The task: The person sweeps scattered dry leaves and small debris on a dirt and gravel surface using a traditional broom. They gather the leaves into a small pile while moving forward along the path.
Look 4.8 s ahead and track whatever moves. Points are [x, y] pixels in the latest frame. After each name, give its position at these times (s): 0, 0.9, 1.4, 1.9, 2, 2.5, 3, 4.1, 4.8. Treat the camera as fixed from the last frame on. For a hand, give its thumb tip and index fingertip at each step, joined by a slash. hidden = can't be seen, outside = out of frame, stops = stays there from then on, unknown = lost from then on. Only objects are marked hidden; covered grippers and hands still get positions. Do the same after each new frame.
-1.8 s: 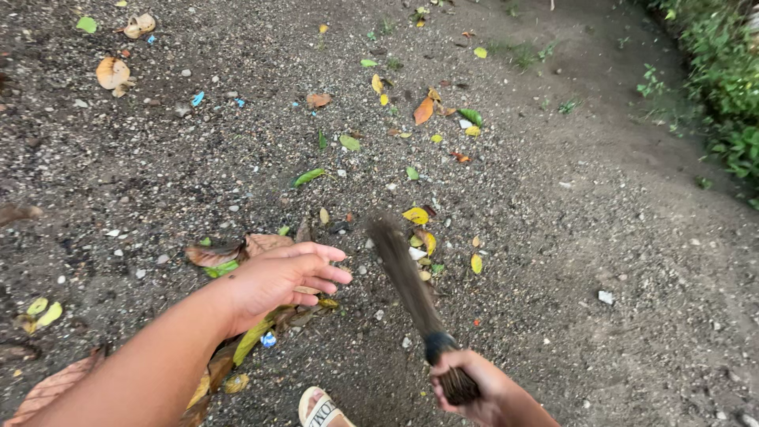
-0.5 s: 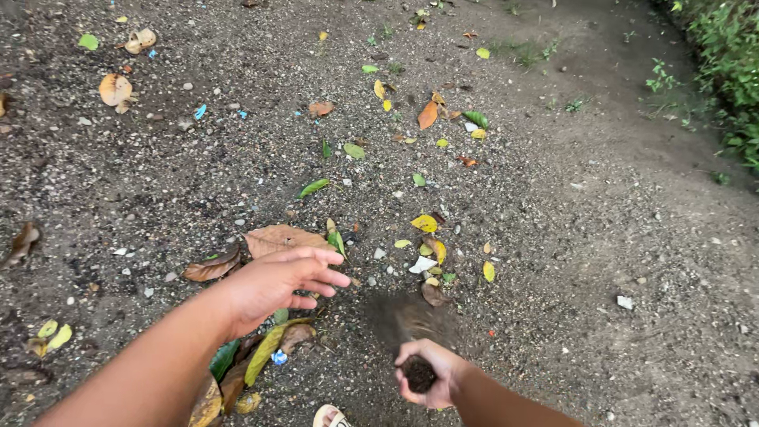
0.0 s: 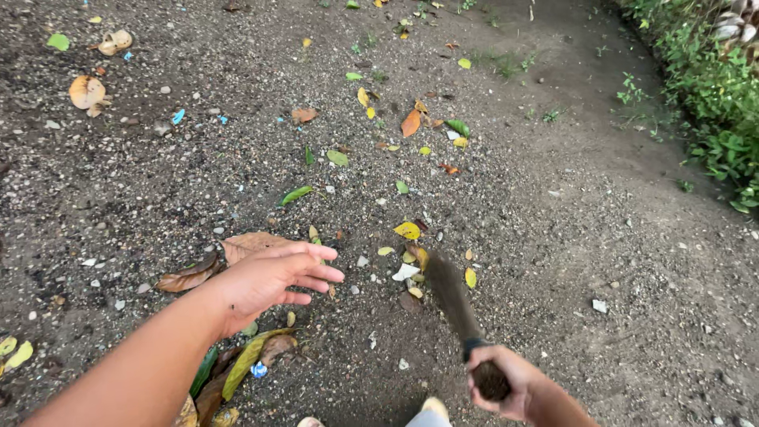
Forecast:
stick broom: [463, 320] [484, 298] [411, 230] [499, 318] [481, 298] [450, 259] [424, 228] [461, 234] [419, 239]
round yellow leaf: [408, 230] [408, 230] [434, 182] [458, 173] [458, 173] [456, 164] [490, 110] stops
left hand: [321, 261]/[335, 257] [376, 210]/[381, 207] [383, 192]/[392, 195] [406, 164]/[418, 172] [408, 163]/[418, 173] [406, 161]/[412, 166] [397, 161]/[404, 161] [400, 151]/[400, 155] [396, 146]/[400, 149]
right hand: [470, 362]/[472, 359] [485, 333]/[484, 338] [436, 269]/[427, 274] [488, 299]/[491, 306] [472, 284]/[473, 291] [456, 302]/[451, 307] [443, 251]/[436, 259] [482, 265]/[476, 275] [470, 263]/[448, 272]

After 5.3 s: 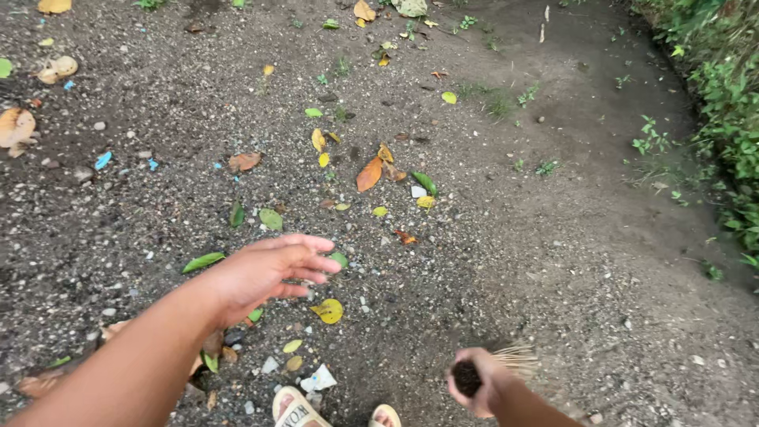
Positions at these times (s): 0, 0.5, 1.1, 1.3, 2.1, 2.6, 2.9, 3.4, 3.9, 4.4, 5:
stick broom: [480, 372] [361, 335] [375, 300] [375, 268] [367, 234] [469, 240] [380, 214] [459, 218] [396, 203] [455, 236] [405, 206]
round yellow leaf: [328, 311] [246, 306] [266, 258] stops
spotted golden leaf: [426, 202] [426, 202] [426, 202] [426, 202] [426, 202] [426, 202] [426, 202] [426, 202] [426, 202] [426, 202] [390, 152]
left hand: [318, 250]/[331, 248] [283, 252]/[302, 249] [296, 213]/[306, 209] [310, 185]/[317, 186] [342, 148]/[351, 153] [341, 135]/[348, 144] [347, 133]/[352, 137] [348, 129]/[355, 135] [348, 127]/[352, 134] [332, 141]/[335, 146] [330, 138]/[336, 143]
right hand: [451, 360]/[453, 364] [428, 375]/[420, 380] [368, 325]/[370, 329] [413, 287]/[406, 299] [407, 243]/[395, 258] [447, 236]/[452, 242] [389, 226]/[388, 234] [451, 226]/[453, 232] [425, 215]/[415, 231] [439, 239]/[441, 244] [426, 233]/[424, 238]

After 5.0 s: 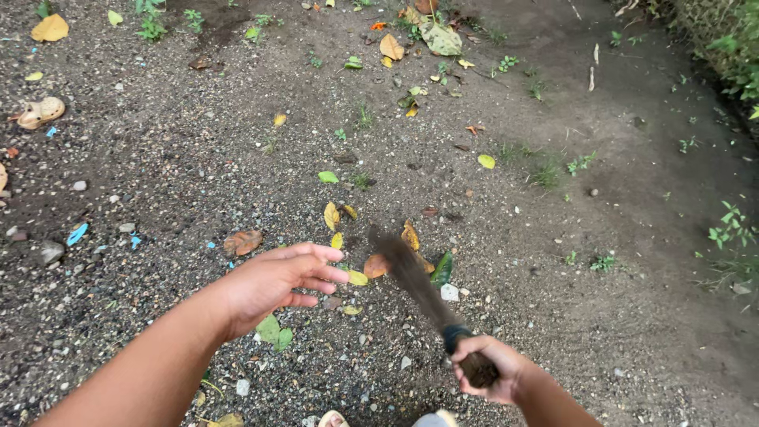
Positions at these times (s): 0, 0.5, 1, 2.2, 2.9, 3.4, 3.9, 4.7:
stick broom: [433, 306] [417, 277] [521, 300] [489, 282] [529, 259] [416, 223] [497, 222] [514, 201]
pointed orange leaf: [378, 263] [376, 251] [297, 243] stops
dark green leaf: [442, 269] [400, 247] [270, 200] [272, 183] stops
spotted golden leaf: [426, 244] [409, 226] [274, 312] stops
left hand: [331, 265]/[342, 259] [334, 274]/[343, 263] [384, 226]/[389, 231] [441, 170]/[443, 171] [436, 135]/[435, 140] [394, 133]/[402, 141] [399, 106]/[404, 116] [441, 74]/[442, 85]
right hand: [458, 357]/[455, 350] [428, 297]/[427, 303] [515, 316]/[513, 319] [471, 285]/[475, 289] [514, 265]/[515, 270] [461, 241]/[444, 253] [479, 213]/[478, 219] [499, 195]/[501, 199]

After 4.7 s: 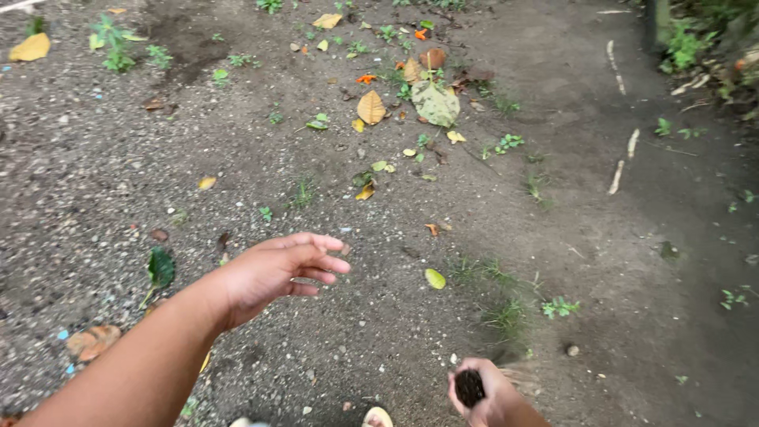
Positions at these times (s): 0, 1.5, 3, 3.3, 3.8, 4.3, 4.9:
stick broom: [477, 380] [419, 294] [378, 259] [455, 255] [440, 251] [480, 254] [397, 261]
oval lime-green leaf: [435, 279] [405, 237] [256, 186] [135, 186] stops
left hand: [326, 246]/[342, 247] [343, 221]/[356, 215] [322, 196]/[339, 198] [362, 188]/[370, 189] [380, 167]/[389, 173] [361, 172]/[371, 179] [348, 174]/[360, 181]
right hand: [457, 363]/[461, 367] [444, 338]/[441, 342] [408, 278]/[397, 290] [475, 286]/[470, 291] [440, 266]/[436, 274] [473, 270]/[474, 270] [442, 297]/[438, 301]

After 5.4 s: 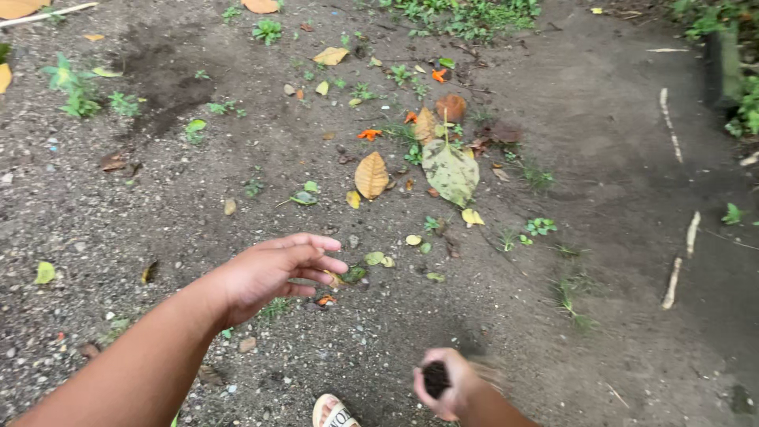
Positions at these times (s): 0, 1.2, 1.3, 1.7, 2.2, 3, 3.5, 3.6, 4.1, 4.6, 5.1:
stick broom: [445, 375] [344, 324] [388, 324] [496, 366] [416, 299] [406, 277] [362, 301] [346, 281] [446, 298] [369, 270] [502, 369]
left hand: [318, 245]/[336, 248] [339, 244]/[355, 238] [343, 235]/[361, 241] [370, 236]/[385, 241] [357, 233]/[371, 229] [337, 219]/[352, 222] [316, 206]/[332, 204] [310, 199]/[331, 203] [313, 193]/[328, 200] [300, 197]/[322, 202] [305, 210]/[324, 215]
right hand: [426, 359]/[429, 364] [374, 353]/[360, 361] [411, 359]/[400, 363] [483, 347]/[485, 350] [453, 356]/[447, 361] [440, 323]/[428, 323] [355, 283]/[356, 292] [347, 285]/[347, 291] [427, 311]/[429, 315] [395, 293]/[385, 302] [482, 345]/[485, 351]

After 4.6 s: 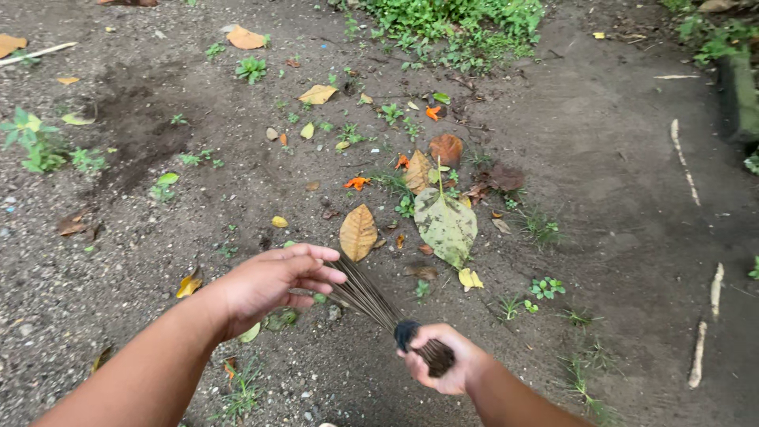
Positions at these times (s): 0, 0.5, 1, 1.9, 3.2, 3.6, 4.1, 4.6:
stick broom: [385, 317] [531, 408] [418, 314] [428, 275] [475, 367] [362, 332] [444, 355] [386, 294]
tan ribbed leaf: [358, 232] [358, 232] [356, 230] [345, 283] [345, 283] [292, 264] [320, 254] [320, 254]
large pale green spotted leaf: [446, 227] [446, 227] [457, 232] [461, 207] [352, 186] stops
notched bright yellow leaf: [470, 280] [470, 280] [436, 271] hidden [221, 254] stops
left hand: [316, 257]/[337, 257] [323, 271]/[341, 273] [364, 243]/[379, 243] [382, 223]/[396, 223] [332, 262]/[350, 262] [301, 273]/[323, 271] [339, 265]/[360, 266] [325, 253]/[344, 254]
right hand: [415, 340]/[405, 350] [507, 383]/[510, 389] [455, 342]/[445, 350] [470, 308]/[455, 313] [447, 367]/[446, 368] [388, 347]/[379, 359] [434, 337]/[433, 344] [413, 333]/[403, 338]

